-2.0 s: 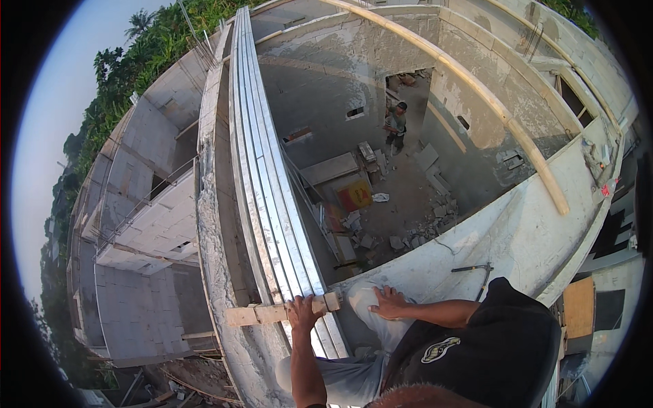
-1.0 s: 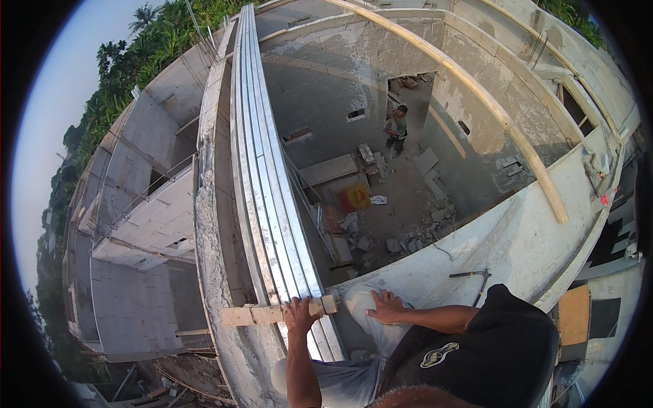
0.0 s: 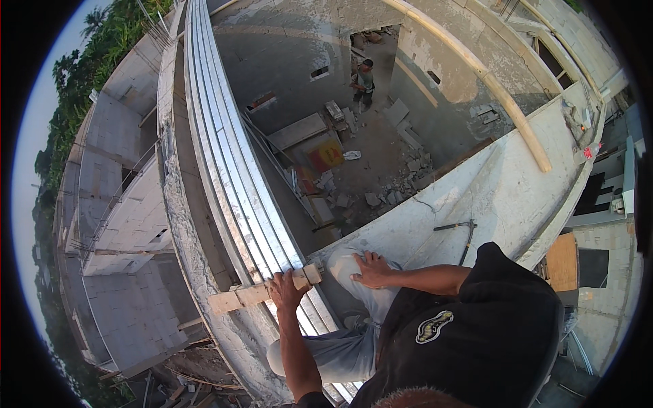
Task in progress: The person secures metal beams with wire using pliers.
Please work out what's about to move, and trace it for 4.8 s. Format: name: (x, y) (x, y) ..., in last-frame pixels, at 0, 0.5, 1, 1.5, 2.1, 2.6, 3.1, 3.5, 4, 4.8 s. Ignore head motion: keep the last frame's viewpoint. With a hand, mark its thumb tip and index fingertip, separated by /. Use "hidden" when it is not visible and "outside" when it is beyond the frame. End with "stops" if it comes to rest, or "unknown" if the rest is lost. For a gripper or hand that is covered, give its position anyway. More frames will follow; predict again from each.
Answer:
right hand: (353, 277)/(356, 254) (354, 275)/(358, 252) (305, 184)/(304, 160) (168, 122)/(152, 95) (282, 228)/(266, 216) outside (353, 279)/(349, 254) (351, 274)/(348, 256) (350, 275)/(347, 257) (345, 270)/(344, 252)

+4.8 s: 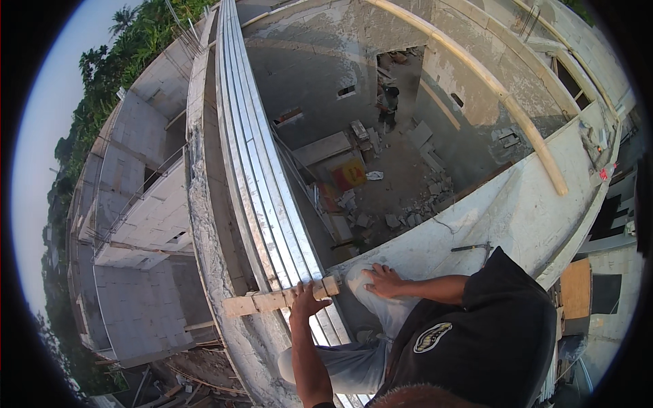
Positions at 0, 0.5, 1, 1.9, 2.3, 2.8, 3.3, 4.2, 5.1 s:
bundle of long silver metal beams: (257, 173) (260, 195) (249, 218) (266, 214) stops
left hand: (330, 304)/(311, 281) (287, 337)/(285, 336) (310, 338)/(299, 334) (295, 339)/(299, 338) stops
right hand: (365, 285)/(366, 267) (302, 223)/(318, 218) (312, 213)/(328, 221) (309, 227)/(321, 233) stops

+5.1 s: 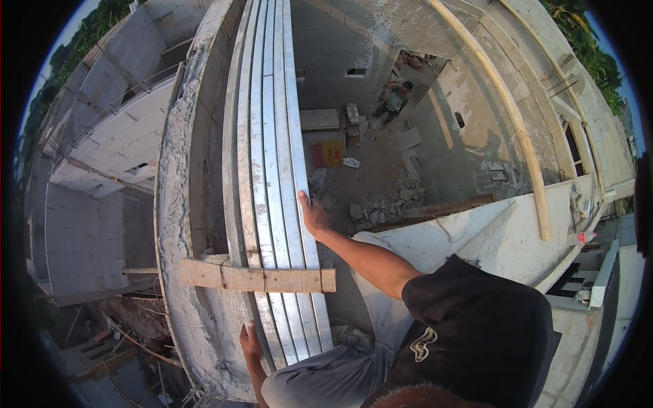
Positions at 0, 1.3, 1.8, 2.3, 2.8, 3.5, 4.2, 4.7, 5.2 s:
bundle of long silver metal beams: (265, 153) (239, 117) (263, 132) (270, 162) (277, 163) (275, 161) (260, 164) (234, 149) (227, 159)
left hand: (249, 322)/(251, 320) (258, 315)/(251, 314) (255, 310)/(248, 312) (255, 313)/(254, 315) (249, 313)/(244, 315) (250, 314)/(244, 315) (251, 313)/(256, 313) (256, 322)/(264, 326) (269, 324)/(250, 316)
right hand: (300, 192)/(307, 202) (314, 204)/(317, 212) (309, 202)/(314, 213) (308, 202)/(315, 214) (306, 204)/(316, 214) (306, 205)/(313, 215) (308, 203)/(311, 212) (316, 213)/(319, 221) (316, 212)/(322, 217)

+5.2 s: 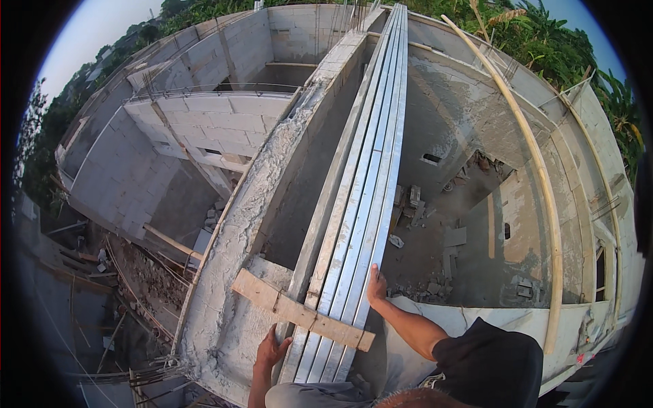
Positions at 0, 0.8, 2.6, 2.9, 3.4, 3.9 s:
bundle of long silver metal beams: (359, 194) (438, 42) stops
left hand: (289, 339)/(273, 326) (324, 402)/(313, 393) outside outside outside outside
right hand: (374, 265)/(373, 272) (372, 354)/(373, 333) (499, 397)/(489, 402) (540, 385)/(529, 387) (501, 373)/(491, 359) (490, 393)/(484, 377)

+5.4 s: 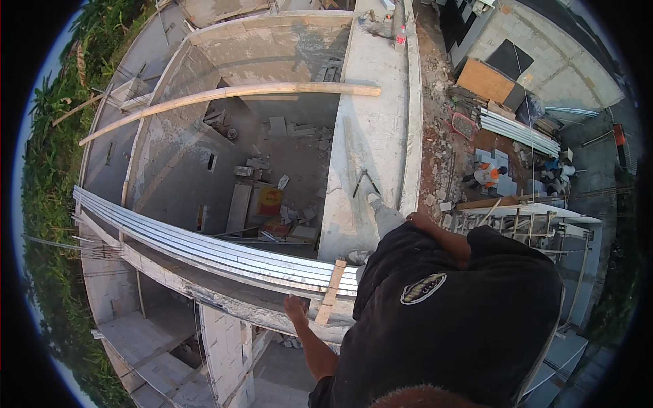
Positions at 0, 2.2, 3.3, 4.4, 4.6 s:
left hand: (291, 296)/(290, 295) (321, 165)/(314, 170) (349, 82)/(344, 90) (376, 22)/(363, 32) (379, 31)/(365, 33)
right hand: (405, 224)/(408, 220) (425, 192)/(425, 191) (429, 90)/(430, 94) (409, 25)/(408, 27) (391, 30)/(391, 30)

